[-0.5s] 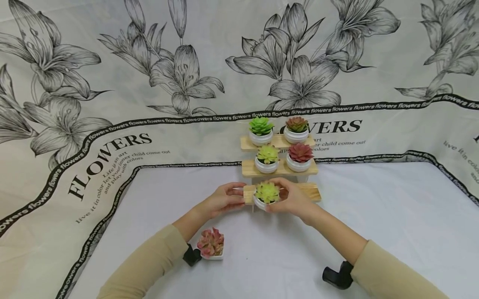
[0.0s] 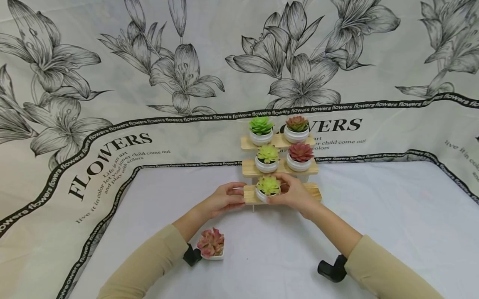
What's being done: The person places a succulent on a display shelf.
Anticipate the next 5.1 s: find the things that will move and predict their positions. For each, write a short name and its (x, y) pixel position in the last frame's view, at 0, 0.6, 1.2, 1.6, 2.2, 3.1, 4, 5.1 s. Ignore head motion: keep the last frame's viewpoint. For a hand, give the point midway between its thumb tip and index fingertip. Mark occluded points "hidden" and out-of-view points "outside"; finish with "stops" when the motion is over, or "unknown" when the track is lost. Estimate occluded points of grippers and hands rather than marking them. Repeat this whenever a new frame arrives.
pink succulent in angular white pot: (212, 244) (212, 244) (212, 244) (212, 244) (212, 244) (211, 243) (231, 241) (293, 218)
right hand: (275, 187) (286, 184) (276, 186) (259, 201) (241, 228) (224, 244) (241, 240) (303, 217)

